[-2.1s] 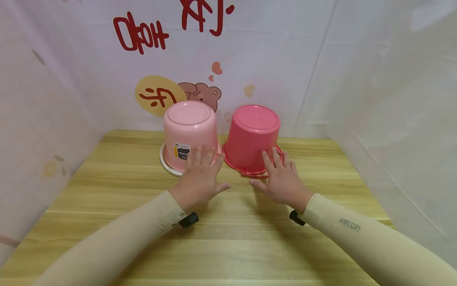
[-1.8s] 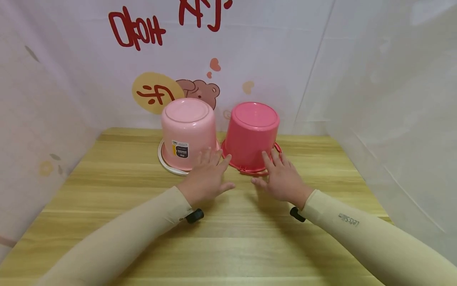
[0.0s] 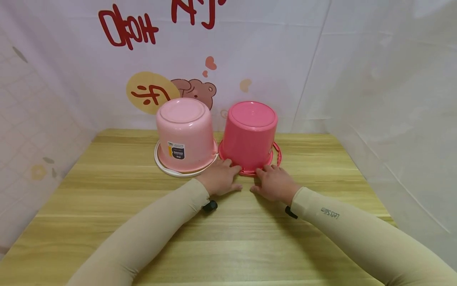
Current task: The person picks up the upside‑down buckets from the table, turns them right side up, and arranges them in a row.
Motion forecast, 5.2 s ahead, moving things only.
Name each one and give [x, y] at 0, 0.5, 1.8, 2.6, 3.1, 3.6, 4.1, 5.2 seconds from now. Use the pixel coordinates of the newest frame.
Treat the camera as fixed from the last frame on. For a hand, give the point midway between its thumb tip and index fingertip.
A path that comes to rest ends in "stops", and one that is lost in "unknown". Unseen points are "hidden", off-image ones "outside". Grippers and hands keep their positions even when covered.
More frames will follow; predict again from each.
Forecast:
dark pink plastic bucket: [249, 137] [250, 140] [250, 138] [251, 130] [252, 124] [252, 129] [253, 147] [254, 155]
left hand: [243, 178] [245, 181] [243, 175] [244, 157] [245, 147] [248, 140] [247, 130] [246, 117]
right hand: [255, 181] [258, 186] [258, 180] [265, 162] [268, 151] [270, 143] [269, 138] [269, 124]

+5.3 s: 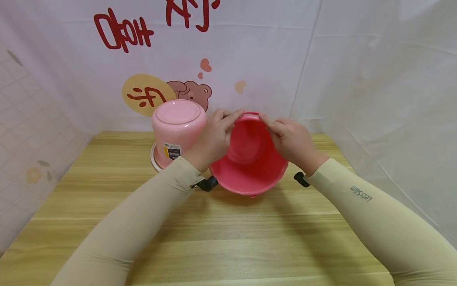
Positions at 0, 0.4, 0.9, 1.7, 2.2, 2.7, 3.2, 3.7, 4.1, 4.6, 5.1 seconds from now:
dark pink plastic bucket: [248, 153] [250, 150] [250, 145] [249, 138] [249, 136] [248, 134] stops
left hand: [240, 117] [231, 123] [223, 124] [222, 125] [225, 132] [226, 135] [227, 133] [228, 131] [229, 130] [230, 128] [230, 126]
right hand: [264, 123] [270, 119] [275, 117] [280, 124] [277, 128] [270, 132] [269, 133] [270, 133] [270, 132] stops

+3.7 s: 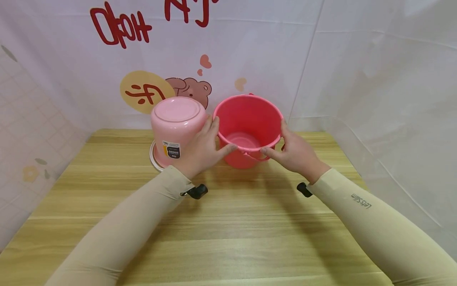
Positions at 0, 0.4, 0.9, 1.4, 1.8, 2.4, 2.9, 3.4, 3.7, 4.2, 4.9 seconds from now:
right hand: [271, 131] [271, 130] [270, 128] [271, 127] [271, 126] [271, 125] [270, 125] [270, 124] stops

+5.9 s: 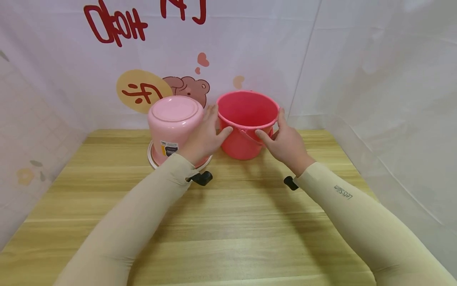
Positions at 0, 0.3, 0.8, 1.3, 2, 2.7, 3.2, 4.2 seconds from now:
left hand: [225, 115] [219, 132] [180, 171] [165, 176] [166, 177] [164, 174] [162, 175] [163, 167]
right hand: [268, 118] [244, 139] [209, 166] [200, 173] [198, 174] [196, 174] [195, 174] [198, 169]

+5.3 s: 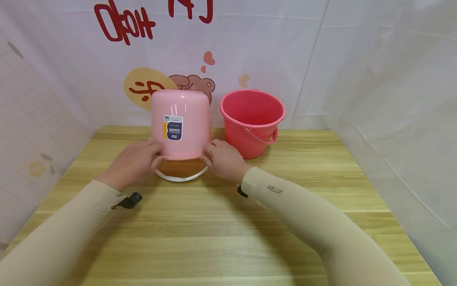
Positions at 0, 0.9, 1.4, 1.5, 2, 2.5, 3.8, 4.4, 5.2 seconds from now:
light pink bucket with white handle: [181, 126] [179, 117] [180, 121] [180, 122] [179, 129] [179, 143] [177, 149] [177, 146] [176, 142]
left hand: [161, 159] [157, 147] [155, 140] [154, 140] [154, 134] [156, 129] [151, 124] [146, 121] [141, 117]
right hand: [203, 159] [202, 150] [202, 144] [203, 144] [203, 142] [204, 139] [201, 124] [202, 121] [205, 119]

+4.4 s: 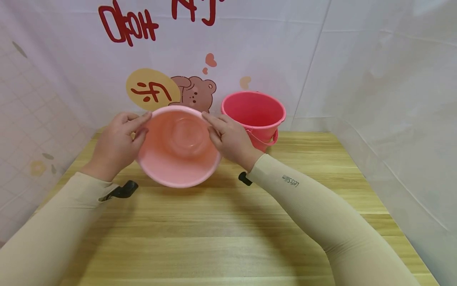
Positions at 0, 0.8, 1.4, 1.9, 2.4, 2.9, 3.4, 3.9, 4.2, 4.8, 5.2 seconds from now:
light pink bucket with white handle: [179, 146] [177, 142] [178, 138] [179, 137] [176, 135] [175, 134] stops
right hand: [204, 121] [207, 119] [210, 117] [211, 120] [209, 125] [209, 124] [209, 122] [204, 129] [204, 129] [201, 130] [199, 130]

